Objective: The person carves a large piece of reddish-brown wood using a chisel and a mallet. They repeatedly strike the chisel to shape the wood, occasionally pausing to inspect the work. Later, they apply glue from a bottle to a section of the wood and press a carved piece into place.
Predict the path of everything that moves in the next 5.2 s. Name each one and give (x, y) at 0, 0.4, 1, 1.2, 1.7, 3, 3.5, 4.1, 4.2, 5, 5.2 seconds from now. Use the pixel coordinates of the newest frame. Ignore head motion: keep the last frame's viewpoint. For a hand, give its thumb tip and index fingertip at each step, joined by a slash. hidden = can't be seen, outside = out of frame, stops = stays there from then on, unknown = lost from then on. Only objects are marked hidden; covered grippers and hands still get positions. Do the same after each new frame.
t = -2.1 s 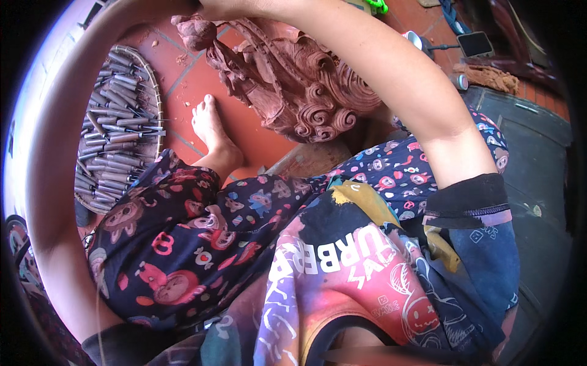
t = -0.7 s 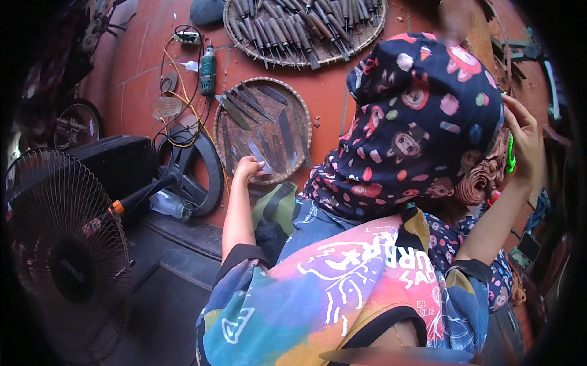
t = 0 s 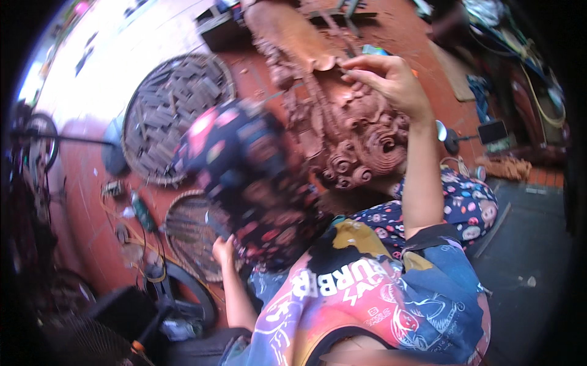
long flat steel carving blade: (218, 229) (126, 81) (347, 95) (328, 114) (347, 82) (341, 94) (328, 99) (328, 95) (330, 91) (335, 94) (335, 83)
left hand: (231, 237)/(225, 242) (133, 90)/(145, 87) (291, 114)/(299, 97) (287, 115)/(307, 87) (324, 137)/(318, 142) (332, 138)/(331, 81) (324, 130)/(312, 71) (331, 119)/(313, 64) (327, 120)/(311, 66) (329, 126)/(318, 68) (324, 130)/(315, 68)
right hand: (353, 74)/(343, 67) (327, 29)/outside (338, 90)/(325, 89) (301, 116)/(304, 103) (331, 88)/(339, 94) (315, 90)/(316, 83) (309, 100)/(311, 91) (305, 95)/(312, 90) (305, 93)/(313, 90) (304, 95)/(313, 91) (305, 89)/(313, 88)

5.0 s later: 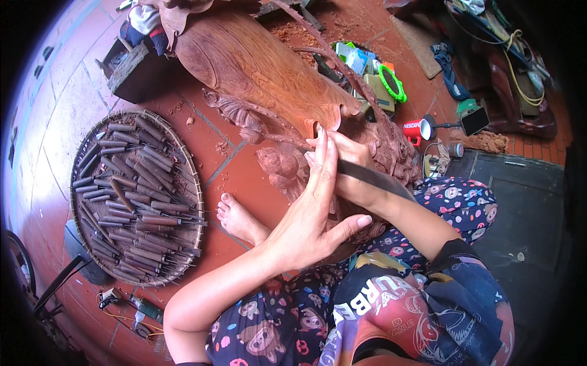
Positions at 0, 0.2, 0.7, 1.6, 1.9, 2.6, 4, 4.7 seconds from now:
long flat steel carving blade: (358, 172) (354, 154) (349, 135) (388, 100) (328, 119) (321, 127) (352, 127) (334, 171)
left hand: (365, 226)/(330, 139) (362, 234)/(328, 142) (365, 237)/(319, 139) (325, 144)/(333, 119) (298, 152)/(304, 118) (287, 148)/(287, 133) (303, 148)/(299, 131) (289, 150)/(316, 136)
right hand: (307, 166)/(315, 155) (306, 158)/(314, 150) (301, 152)/(309, 144) (364, 146)/(351, 135) (318, 143)/(302, 142) (315, 144)/(296, 141) (330, 147)/(316, 144) (322, 168)/(324, 160)

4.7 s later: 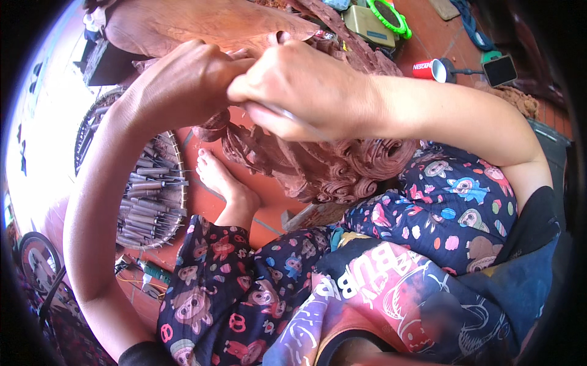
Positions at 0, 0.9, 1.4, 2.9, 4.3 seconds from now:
long flat steel carving blade: (277, 112) (223, 74) (153, 87) (251, 83) (306, 112)
left hand: (224, 95)/(250, 74) (216, 86)/(208, 77) (206, 85)/(212, 66) (216, 91)/(231, 72) (297, 223)/(279, 100)
right hand: (250, 110)/(252, 99) (223, 83)/(221, 95) (195, 83)/(181, 87) (228, 91)/(214, 91) (255, 114)/(262, 105)

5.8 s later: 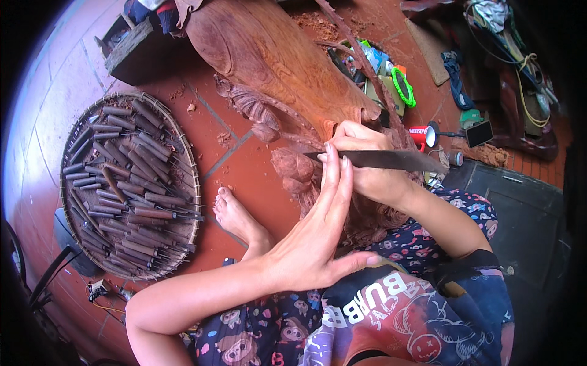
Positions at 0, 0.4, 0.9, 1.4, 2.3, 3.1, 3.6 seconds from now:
long flat steel carving blade: (371, 159) (372, 164) (372, 157) (402, 191) (371, 186) (371, 195) (390, 215)
right hand: (329, 162)/(333, 155) (334, 160)/(339, 157) (332, 155)/(335, 150) (368, 188)/(371, 188) (338, 172)/(339, 160) (339, 175)/(341, 165) (359, 202)/(358, 187)

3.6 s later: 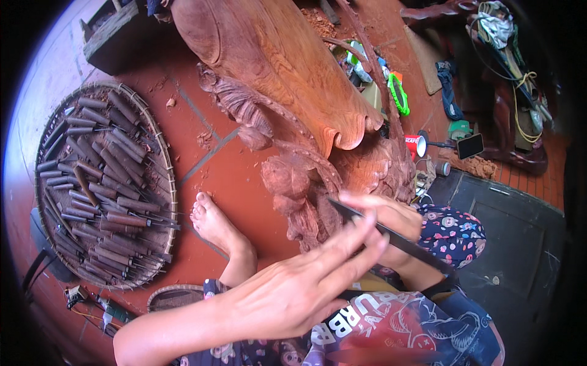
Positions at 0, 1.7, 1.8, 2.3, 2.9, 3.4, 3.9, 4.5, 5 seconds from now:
long flat steel carving blade: (393, 238) (296, 271) (294, 271) (293, 254) (286, 256) (297, 246) (301, 250) (295, 246) (296, 254)
left hand: (344, 304)/(382, 241) (300, 231)/(300, 213) (302, 227)/(299, 207) (313, 201)/(302, 187) (292, 192)/(285, 182) (301, 198)/(294, 185) (299, 201)/(294, 192) (300, 193)/(294, 186) (283, 194)/(275, 186)
right hand: (358, 221)/(357, 205) (277, 319)/(292, 305) (276, 312)/(289, 299) (274, 285)/(286, 270) (282, 283)/(280, 273) (289, 281)/(299, 271) (292, 286)/(307, 271) (285, 279)/(298, 267) (298, 284)/(309, 266)

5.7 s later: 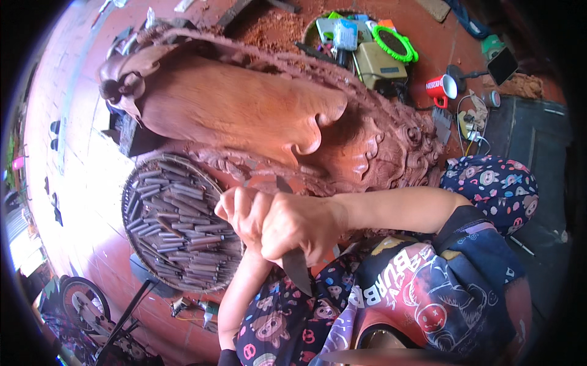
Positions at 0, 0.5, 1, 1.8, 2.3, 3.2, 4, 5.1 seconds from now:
long flat steel carving blade: (292, 247) (287, 245) (302, 254) (309, 258) (311, 248) (204, 314) (292, 270) hidden
left hand: (285, 207)/(274, 200) (283, 197)/(272, 195) (287, 208)/(278, 206) (297, 205)/(290, 194) (291, 202)/(285, 197) (209, 311)/(210, 305) (302, 272)/(304, 273) (231, 263)/(224, 255)
right hand: (291, 269)/(293, 256) (286, 259)/(287, 251) (292, 279)/(300, 265) (287, 259)/(300, 251) (291, 264)/(302, 250) (290, 289)/(274, 283) (326, 194)/(313, 190) (296, 261)/(268, 236)

